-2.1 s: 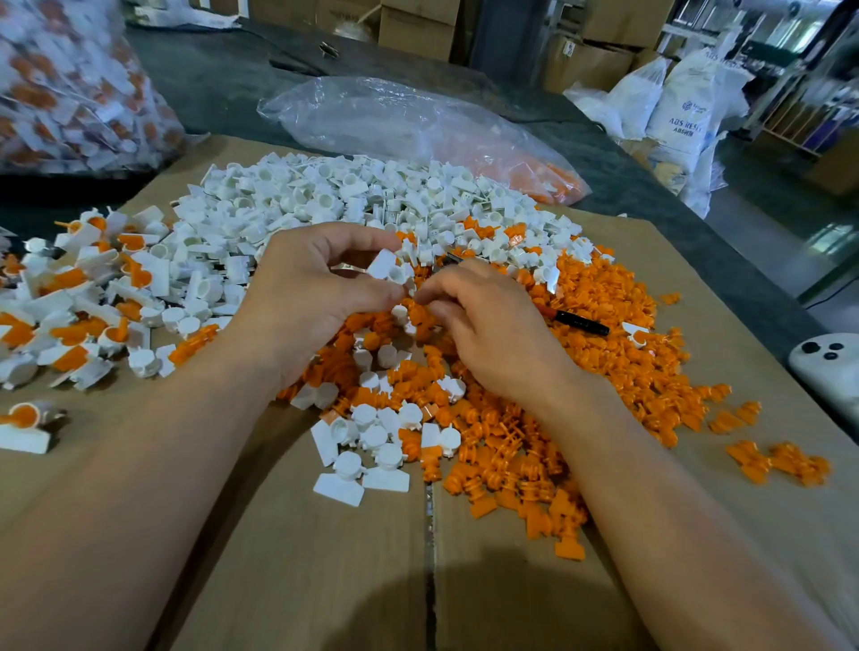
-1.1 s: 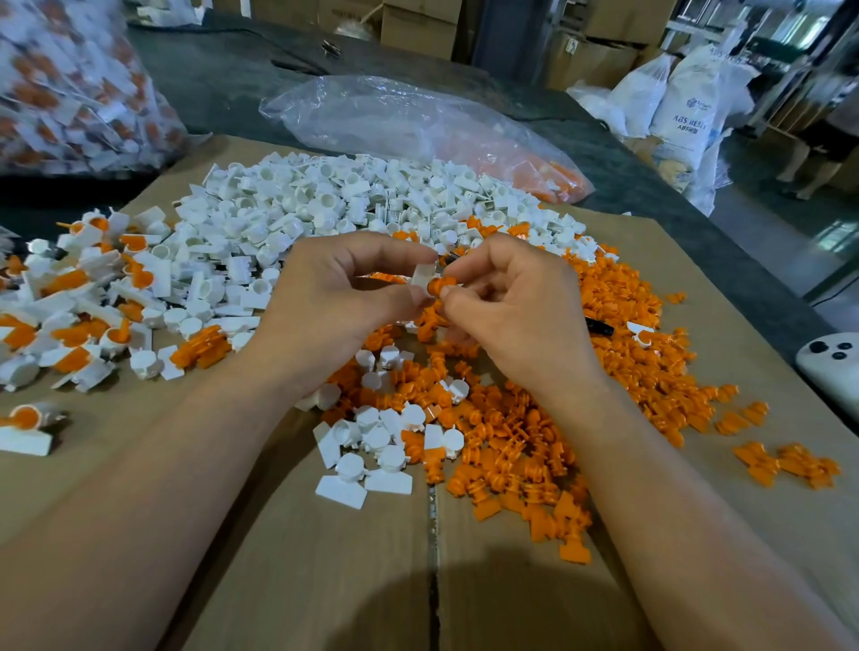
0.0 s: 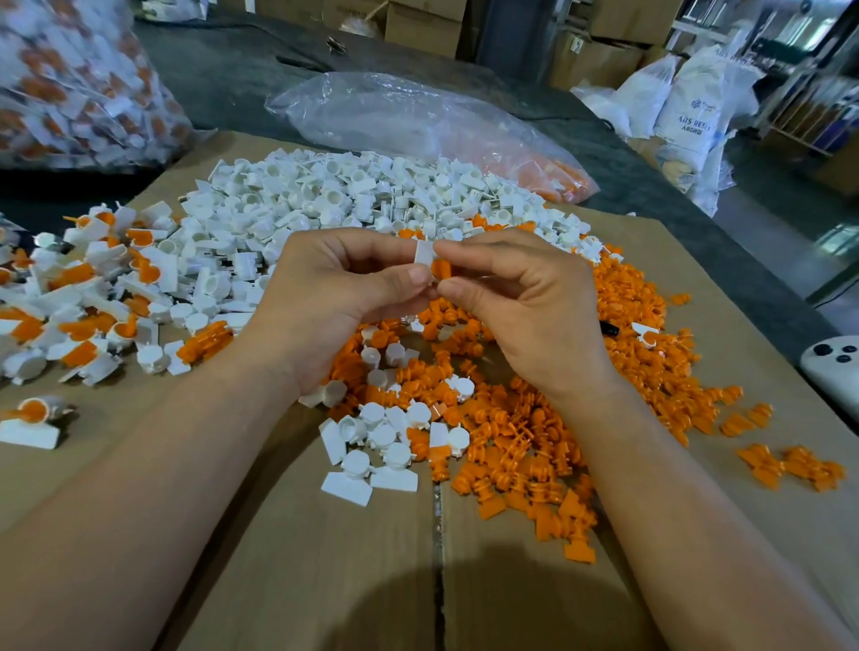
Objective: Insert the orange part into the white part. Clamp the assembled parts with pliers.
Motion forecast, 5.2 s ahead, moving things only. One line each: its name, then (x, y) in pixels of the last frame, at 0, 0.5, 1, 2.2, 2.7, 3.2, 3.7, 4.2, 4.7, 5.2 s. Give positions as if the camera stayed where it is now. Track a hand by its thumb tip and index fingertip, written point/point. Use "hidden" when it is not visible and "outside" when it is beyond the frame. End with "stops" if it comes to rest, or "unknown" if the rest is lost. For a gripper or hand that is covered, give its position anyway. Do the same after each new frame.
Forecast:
white plastic part: (425, 255) (415, 270) (416, 266) (416, 266) (418, 269) (416, 258) (424, 271) (420, 271) (402, 247) (398, 244)
orange plastic part: (442, 270) (432, 283) (432, 281) (433, 279) (434, 282) (431, 273) (438, 287) (436, 287) (420, 257) (416, 254)
pliers with cloth-wrapped handle: (608, 329) (608, 329) (608, 329) (608, 329) (608, 329) (608, 329) (608, 329) (608, 329) (608, 329) (491, 305)
left hand: (431, 280)/(445, 263) (429, 293)/(430, 276) (427, 286)/(430, 275) (428, 285)/(421, 276) (430, 289)/(424, 278) (432, 276)/(426, 268) (436, 290)/(429, 276) (433, 288)/(430, 278) (416, 263)/(406, 243) (411, 263)/(401, 246)
right hand: (437, 279)/(450, 212) (423, 297)/(426, 235) (418, 297)/(426, 240) (423, 289)/(430, 235) (423, 293)/(423, 256) (433, 276)/(430, 243) (435, 286)/(433, 267) (434, 285)/(433, 268) (513, 301)/(529, 267) (478, 349)/(514, 289)

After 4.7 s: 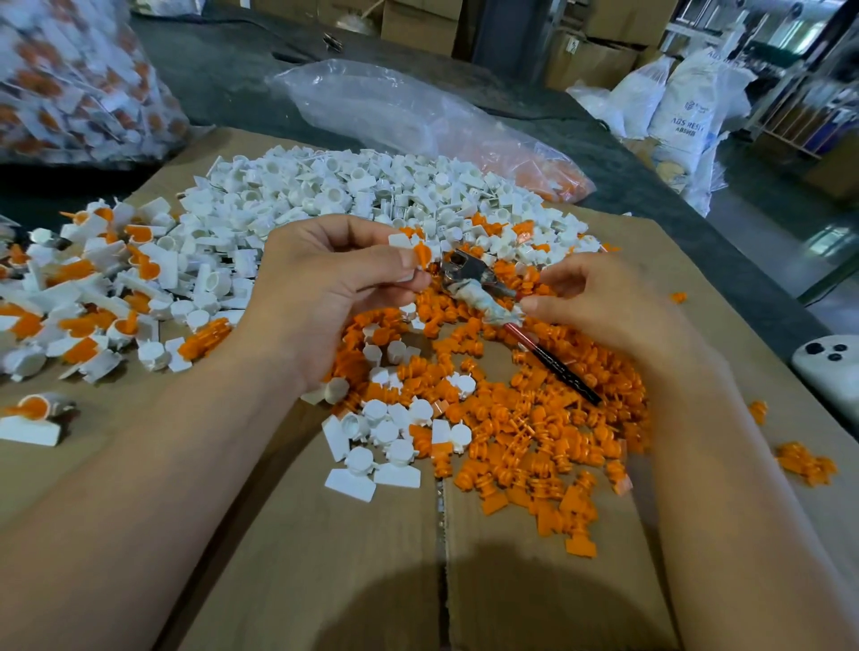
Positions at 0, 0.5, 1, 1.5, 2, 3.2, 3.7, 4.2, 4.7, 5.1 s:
white plastic part: (405, 244) (401, 241) (391, 230) (373, 205) (369, 201) (367, 211) (365, 213) (365, 214) (405, 249) (421, 264)
orange plastic part: (423, 255) (419, 252) (409, 236) (392, 209) (389, 203) (383, 215) (383, 220) (383, 221) (415, 242) (432, 260)
pliers with cloth-wrapped handle: (494, 303) (493, 304) (528, 216) (485, 230) (447, 249) (435, 259) (433, 262) (433, 263) (491, 248) (484, 278)
left hand: (420, 261)/(408, 241) (414, 260)/(404, 244) (407, 243)/(389, 235) (391, 211)/(375, 205) (389, 211)/(376, 200) (385, 219)/(375, 215) (384, 222)/(376, 217) (385, 227)/(376, 217) (399, 235)/(408, 239) (416, 254)/(428, 262)
right hand: (513, 300)/(529, 266) (478, 347)/(513, 288) (542, 271)/(532, 223) (473, 263)/(485, 246) (443, 286)/(455, 263) (426, 307)/(435, 290) (427, 309)/(438, 293) (430, 310)/(441, 293) (461, 278)/(510, 266) (457, 310)/(507, 268)

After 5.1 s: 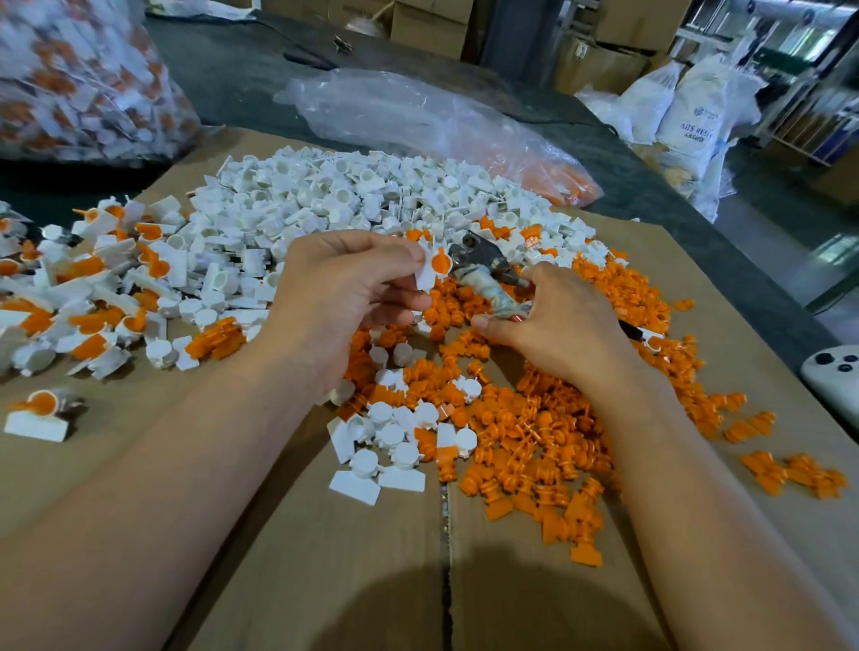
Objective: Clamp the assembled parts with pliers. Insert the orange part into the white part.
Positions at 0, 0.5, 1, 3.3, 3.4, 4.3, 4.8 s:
pliers with cloth-wrapped handle: (491, 282) (492, 299) hidden (495, 308) stops
right hand: (464, 313)/(515, 272) (459, 328)/(506, 281) (451, 306)/(440, 234) (481, 265)/(480, 237) (494, 270)/(502, 235) (486, 344)/(507, 271) (487, 318)/(508, 268)

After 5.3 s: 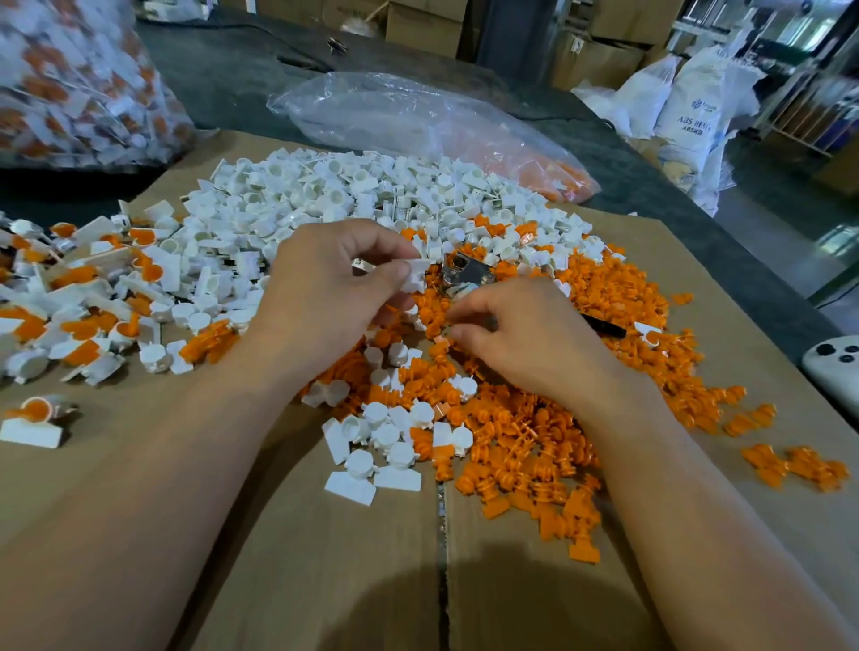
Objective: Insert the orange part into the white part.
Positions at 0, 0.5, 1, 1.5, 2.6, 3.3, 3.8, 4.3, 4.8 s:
white plastic part: (411, 273) (414, 276) (416, 277) (433, 278) (435, 284) (416, 267) (421, 268) stops
orange plastic part: hidden hidden (468, 279) (453, 261) (447, 283) (435, 277) stops
left hand: (408, 261)/(425, 256) (428, 290)/(425, 236) (426, 299)/(437, 258) (452, 310)/(450, 263) (458, 306)/(451, 261) (425, 271)/(448, 248) (432, 291)/(433, 279) stops
right hand: (441, 318)/(433, 305) (446, 325)/(424, 304) (464, 283)/(447, 271) (454, 264)/(459, 252) (444, 275)/(444, 282) (419, 288)/(433, 280) (423, 292)/(427, 239) (430, 288)/(433, 246) (425, 296)/(439, 219)

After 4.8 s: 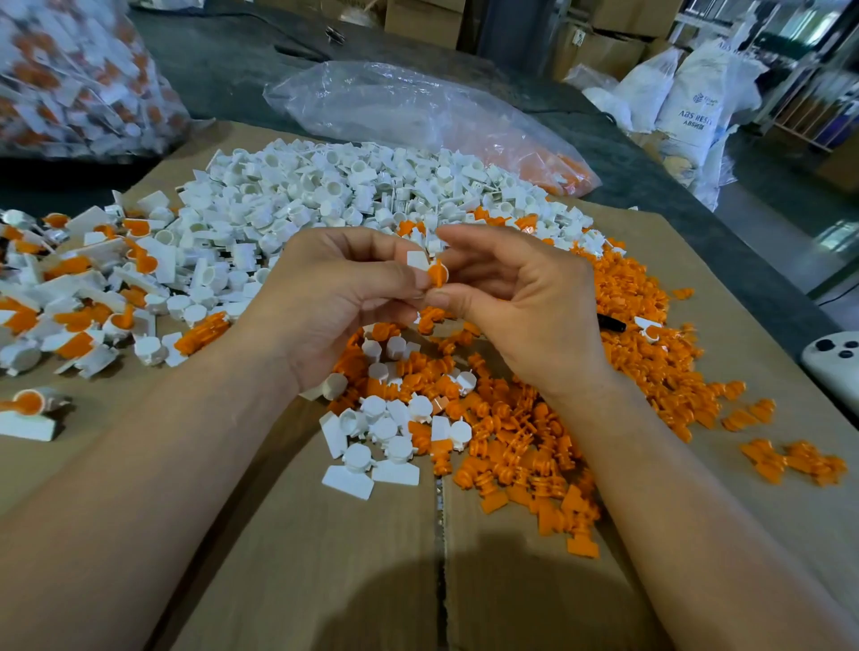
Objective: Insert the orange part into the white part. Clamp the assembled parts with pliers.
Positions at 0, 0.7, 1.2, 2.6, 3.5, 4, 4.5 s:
pliers with cloth-wrapped handle: (611, 323) (611, 323) (611, 323) (611, 323) (611, 323) (493, 282) (504, 205)
white plastic part: (421, 263) (420, 261) (420, 263) (424, 265) (405, 249) (401, 243) (379, 213)
orange plastic part: (438, 274) (435, 272) (436, 274) (443, 280) (421, 253) (416, 246) (397, 213)
left hand: (433, 290)/(430, 273) (437, 291)/(431, 276) (436, 287)/(427, 273) (436, 292)/(431, 276) (419, 264)/(410, 249) (414, 256)/(405, 243) (397, 219)/(386, 212)
right hand: (425, 289)/(439, 210) (426, 294)/(431, 222) (424, 300)/(423, 233) (431, 292)/(437, 239) (486, 344)/(523, 292) (517, 319)/(529, 283) (512, 251)/(521, 232)

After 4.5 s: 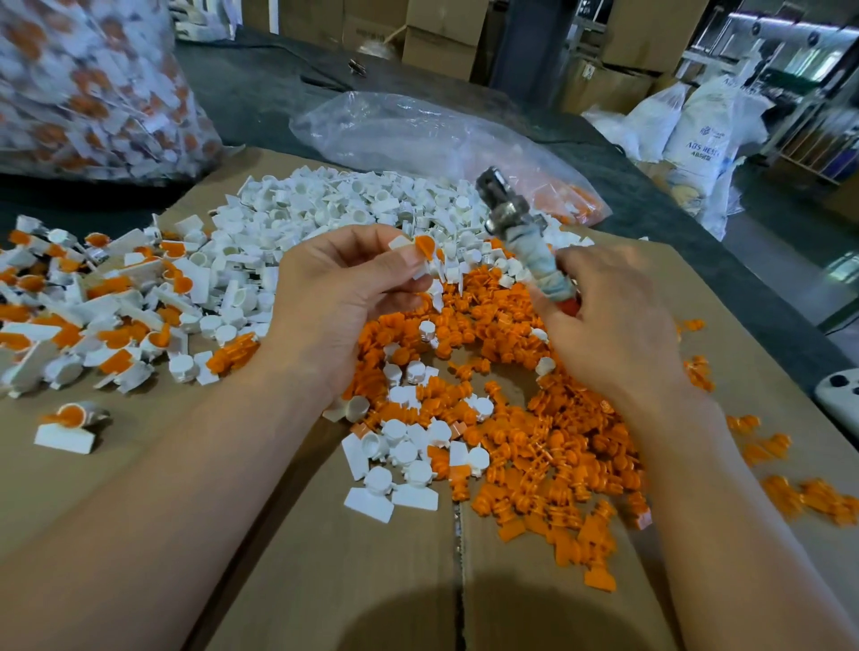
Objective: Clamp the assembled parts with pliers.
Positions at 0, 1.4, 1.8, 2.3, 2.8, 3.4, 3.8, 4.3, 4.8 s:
pliers with cloth-wrapped handle: (529, 247) (467, 282) (457, 285) (456, 287) (451, 287) (516, 256) (501, 290) (496, 311) (498, 314)
white plastic part: (407, 247) (393, 238) (386, 242) (386, 244) (382, 242) (423, 264) (431, 271) (441, 291) (417, 252)
orange plastic part: (424, 247) (412, 239) (405, 244) (403, 247) (400, 247) (437, 259) (445, 266) (455, 291) (418, 240)
left hand: (423, 253)/(414, 247) (409, 251)/(407, 243) (403, 253)/(402, 249) (398, 258)/(400, 251) (398, 253)/(397, 246) (420, 262)/(425, 253) (428, 265)/(433, 253) (437, 288)/(445, 276) (406, 256)/(407, 252)
right hand: (529, 283)/(538, 265) (459, 324)/(478, 320) (452, 331)/(468, 323) (453, 337)/(465, 326) (450, 338)/(464, 324) (490, 289)/(534, 290) (482, 322)/(533, 302) (470, 348)/(525, 299) (470, 351)/(523, 299)

